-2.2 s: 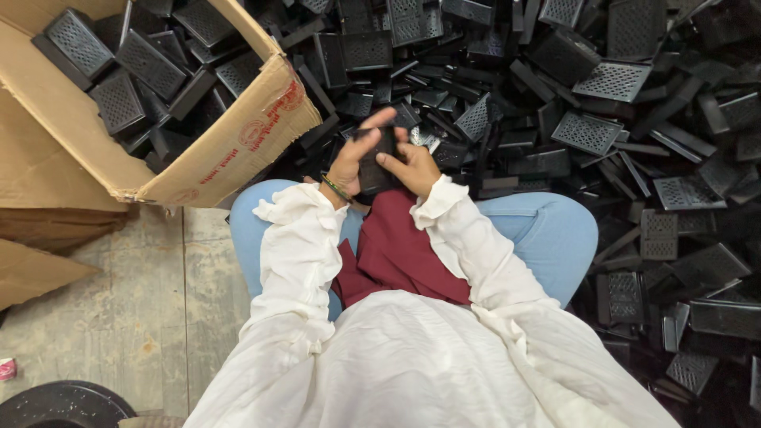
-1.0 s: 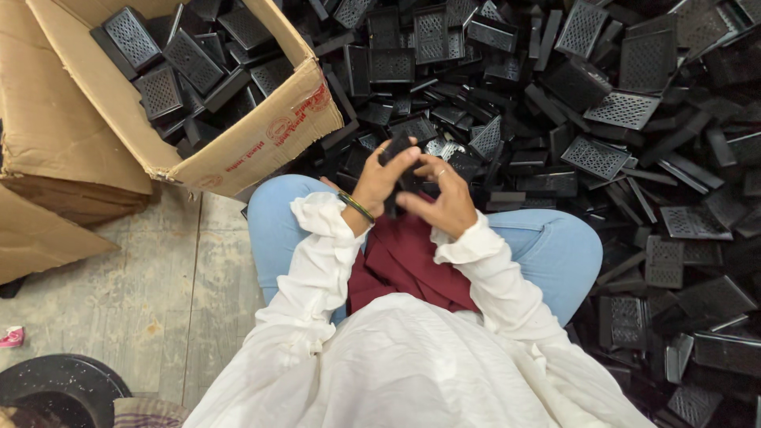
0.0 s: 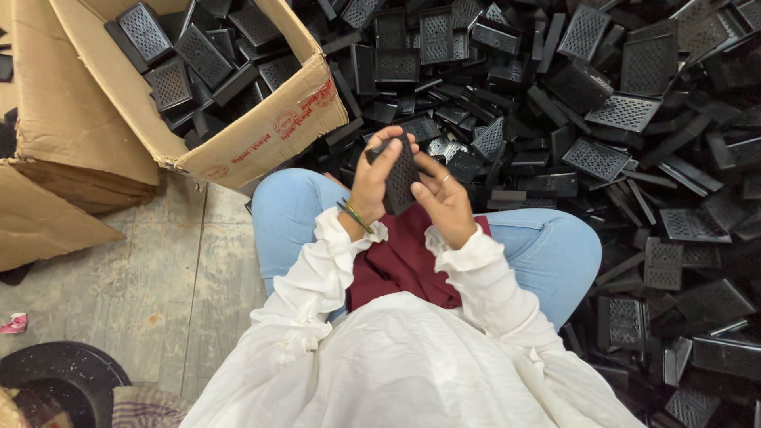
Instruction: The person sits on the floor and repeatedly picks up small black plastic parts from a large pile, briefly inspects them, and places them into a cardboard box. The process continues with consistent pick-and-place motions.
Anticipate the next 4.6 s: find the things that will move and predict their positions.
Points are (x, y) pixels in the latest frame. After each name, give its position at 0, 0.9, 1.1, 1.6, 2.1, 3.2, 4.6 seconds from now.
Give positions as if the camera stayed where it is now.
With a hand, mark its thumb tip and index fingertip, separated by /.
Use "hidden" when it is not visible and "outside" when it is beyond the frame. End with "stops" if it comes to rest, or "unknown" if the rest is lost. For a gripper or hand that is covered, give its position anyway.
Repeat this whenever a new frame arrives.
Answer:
black perforated plastic cover: (400, 175) (189, 62) stops
black plastic case half: (419, 128) (412, 131) (401, 127) (374, 126) (385, 142) (404, 181) (407, 164)
black perforated plastic cover: hidden hidden hidden hidden (466, 114) (437, 135) (417, 163)
left hand: (397, 146)/(401, 132) (370, 114)/(378, 111) (404, 137)/(377, 117) (385, 116)/(363, 101) (376, 103)/(375, 107) (406, 129)/(426, 149) (384, 136)/(416, 125)
right hand: (414, 188)/(413, 163) (423, 144)/(419, 125) (404, 146)/(407, 137) (447, 126)/(449, 107) (476, 127)/(479, 100) (454, 157)/(467, 138) (405, 190)/(420, 158)

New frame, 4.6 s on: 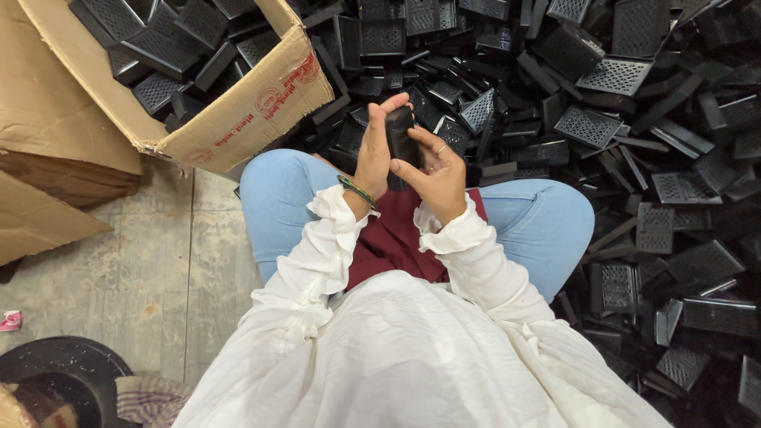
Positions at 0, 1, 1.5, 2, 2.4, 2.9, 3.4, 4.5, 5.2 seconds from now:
black plastic case half: (396, 140) (305, 28) hidden hidden hidden hidden hidden hidden hidden
black perforated plastic cover: (404, 137) (309, 27) (180, 63) stops
black plastic case half: hidden (398, 118) (395, 103) (366, 124) (376, 141) (388, 131) (385, 128) hidden hidden
black perforated plastic cover: hidden hidden hidden (411, 101) (412, 119) (402, 114) (392, 124) hidden hidden
left hand: (371, 112)/(403, 99) (317, 55)/(319, 64) (390, 98)/(364, 85) (356, 97)/(349, 84) (394, 97)/(395, 104) (389, 91)/(392, 108) (342, 82)/(394, 82) (285, 40)/(262, 20) (383, 231)/(358, 217)
right hand: (395, 167)/(408, 134) (452, 106)/(456, 96) (394, 113)/(400, 106) (384, 123)/(393, 109) (409, 118)/(420, 107) (385, 140)/(413, 105) (383, 156)/(396, 120) (471, 138)/(479, 119) (401, 278)/(395, 233)

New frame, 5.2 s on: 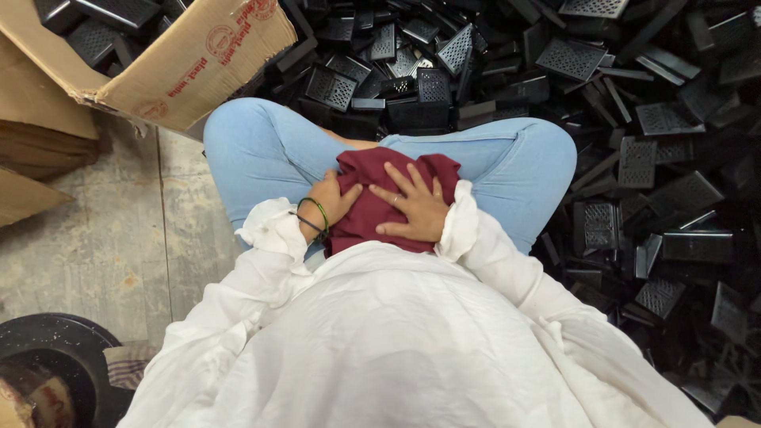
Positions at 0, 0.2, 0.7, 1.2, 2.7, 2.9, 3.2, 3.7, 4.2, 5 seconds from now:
black plastic case half: (433, 86) (433, 86) (433, 84) (381, 84) (352, 81) (353, 89) (354, 79) (357, 79) outside hidden
black perforated plastic cover: hidden hidden hidden hidden (381, 65) (367, 81) (366, 80) (364, 81) outside hidden
maroon cloth: (386, 196) (386, 196) (408, 206) (382, 188) stops
left hand: (363, 186)/(336, 175) (368, 158)/(347, 110) (410, 216)/(397, 184) (387, 85)/(380, 57) (317, 40)/(364, 39) (318, 41)/(365, 40) (367, 61)/(366, 43) (339, 49)/(362, 44) outside (376, 69)/(367, 45)
right hand: (383, 233)/(375, 187) (379, 228)/(376, 183) (433, 125)/(435, 106) (402, 99)/(402, 88) (372, 84)/(387, 59) (361, 103)/(371, 74) (355, 102)/(368, 70) (387, 92)/(381, 83) (414, 64)/(422, 43) (399, 42)/(397, 20)

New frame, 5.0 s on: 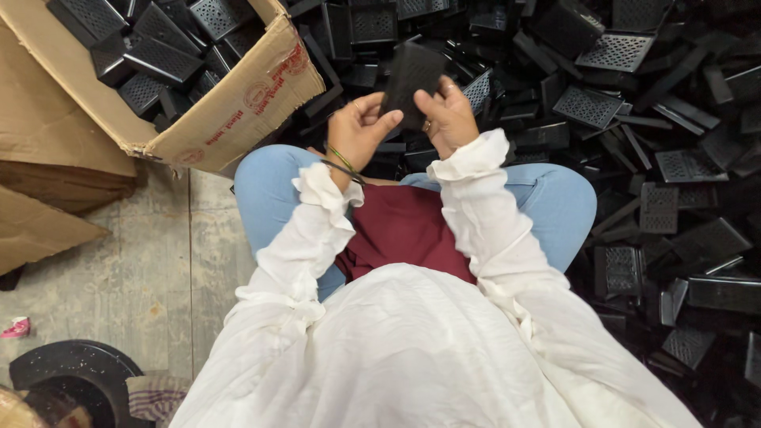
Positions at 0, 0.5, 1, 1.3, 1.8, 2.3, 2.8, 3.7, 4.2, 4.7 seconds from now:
black perforated plastic case: (413, 83) (431, 124) (429, 132) (421, 134) (401, 136) (386, 131) (387, 129) (383, 136) (386, 128) hidden
left hand: (399, 118)/(391, 95) (413, 151)/(408, 123) (412, 147)/(406, 125) (399, 141)/(401, 123) (359, 137)/(386, 94) (361, 123)/(382, 95) (341, 106)/(383, 89) (385, 117)/(390, 99) (372, 105)/(395, 109) outside/(262, 13)
right hand: (422, 94)/(419, 73) (448, 127)/(461, 84) (441, 143)/(452, 113) (431, 146)/(447, 120) (421, 138)/(427, 120) (382, 165)/(404, 118) (401, 153)/(426, 104) (393, 151)/(394, 131) (414, 142)/(402, 138) (439, 118)/(443, 106)

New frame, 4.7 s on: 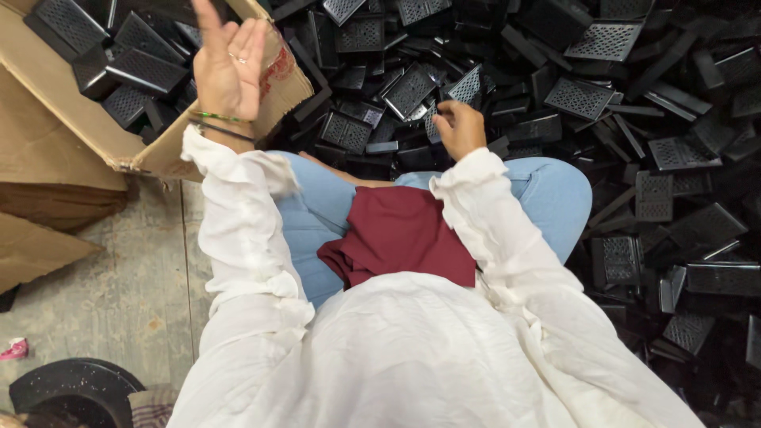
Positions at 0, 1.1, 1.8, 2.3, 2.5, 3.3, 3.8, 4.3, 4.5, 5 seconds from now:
black plastic case half: (409, 92) (360, 124) (378, 129) (381, 131) (382, 132) (360, 135) hidden hidden hidden hidden
black perforated plastic cover: hidden (425, 27) (396, 97) (390, 134) (392, 137) (365, 141) (151, 55) stops
black plastic case half: hidden hidden hidden hidden hidden hidden hidden (379, 82) (386, 85) (386, 112)
black perforated plastic cover: hidden hidden hidden hidden hidden hidden hidden (411, 53) (401, 70) (404, 108)
left hand: (203, 7)/(244, 18) (353, 88)/(349, 82) (392, 96)/(392, 104) (330, 86)/(380, 74) (333, 88)/(383, 78) (360, 116)/(359, 84) (294, 47)/(336, 57) (402, 91)/(373, 74) (401, 101)/(378, 91) (395, 132)/(386, 91)
right hand: (430, 116)/(434, 103) (414, 42)/(414, 37) (389, 127)/(411, 92) (386, 155)/(396, 116) (387, 155)/(397, 117) (395, 151)/(385, 141) (382, 97)/(390, 95) (402, 47)/(398, 33) (416, 76)/(405, 53) (413, 122)/(424, 106)

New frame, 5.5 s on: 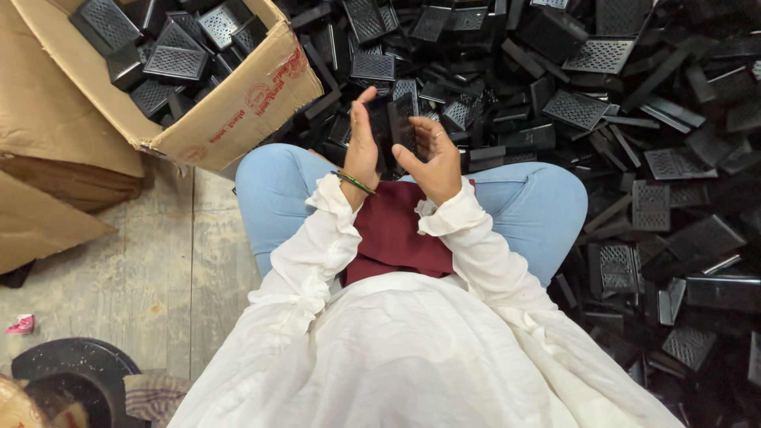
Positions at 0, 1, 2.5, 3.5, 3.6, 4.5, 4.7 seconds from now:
black perforated plastic cover: (401, 133) (384, 130) hidden hidden hidden hidden hidden
black plastic case half: hidden hidden (361, 120) (381, 125) (381, 132) (401, 139) (374, 123)
black perforated plastic cover: hidden hidden (487, 133) (393, 139) (401, 140) (426, 114) (395, 132)
left hand: (353, 107)/(374, 90) (372, 114)/(379, 98) (365, 140)/(377, 111) (386, 103)/(375, 94) (364, 93)/(367, 82) (405, 129)/(405, 121) (351, 100)/(374, 97)
right hand: (394, 152)/(408, 122) (410, 148)/(401, 135) (474, 129)/(489, 123) (402, 143)/(391, 128) (417, 133)/(408, 118) (426, 125)/(429, 117) (389, 150)/(399, 122)

